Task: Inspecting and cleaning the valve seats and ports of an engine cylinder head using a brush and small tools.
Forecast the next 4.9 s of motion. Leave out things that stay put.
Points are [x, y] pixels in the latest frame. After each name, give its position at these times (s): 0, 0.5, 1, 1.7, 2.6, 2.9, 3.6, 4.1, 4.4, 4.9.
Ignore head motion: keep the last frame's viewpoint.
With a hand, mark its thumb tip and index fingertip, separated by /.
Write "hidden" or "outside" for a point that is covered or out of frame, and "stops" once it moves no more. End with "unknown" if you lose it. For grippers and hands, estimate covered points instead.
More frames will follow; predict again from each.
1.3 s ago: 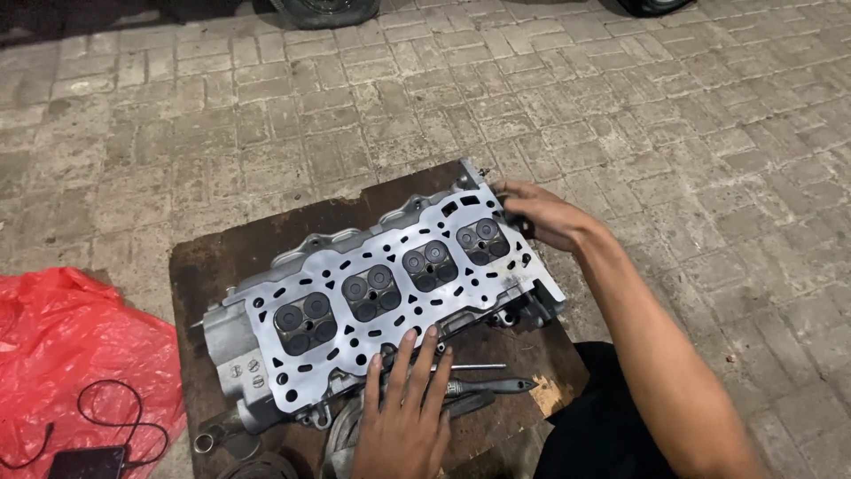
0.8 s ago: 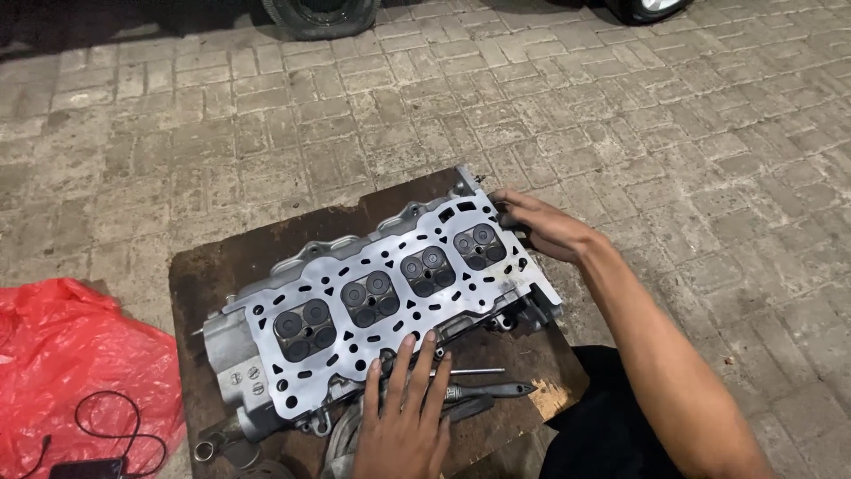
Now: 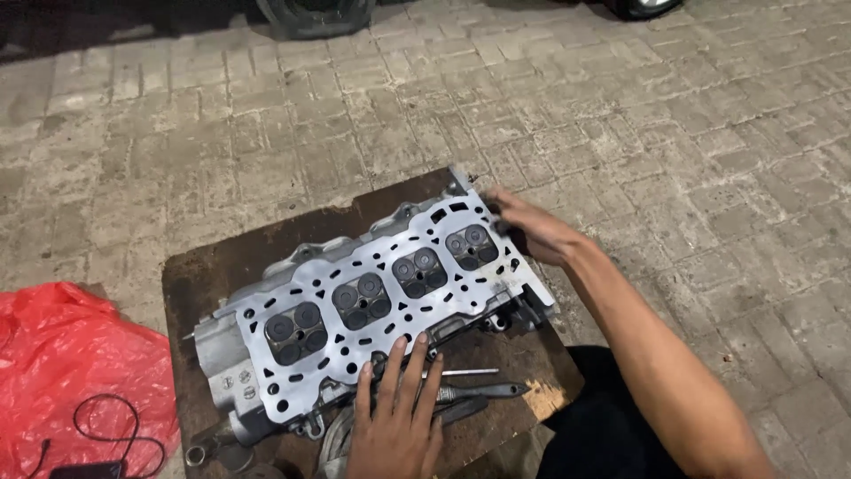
small dark grey abrasive pad: [496, 213] [498, 221] [499, 221] [508, 224] [498, 205] [501, 214] [495, 202] [490, 202] [511, 243] [502, 230]
right hand: [494, 217]/[481, 194] [497, 216]/[479, 197] [498, 228]/[480, 207] [502, 235]/[499, 230] [487, 217]/[497, 218] [493, 228]/[499, 224] [479, 212]/[482, 209] [483, 210]/[485, 218] [505, 244]/[503, 248] [499, 233]/[491, 234]

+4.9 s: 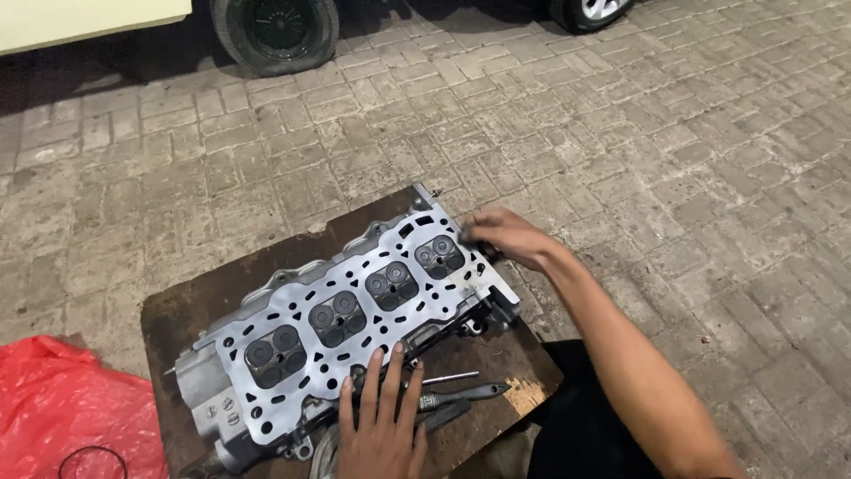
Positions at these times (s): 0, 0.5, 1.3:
small dark grey abrasive pad: [467, 233] [454, 210] [459, 217]
right hand: [463, 236]/[458, 238] [450, 214]/[450, 225] [451, 220]/[458, 227]

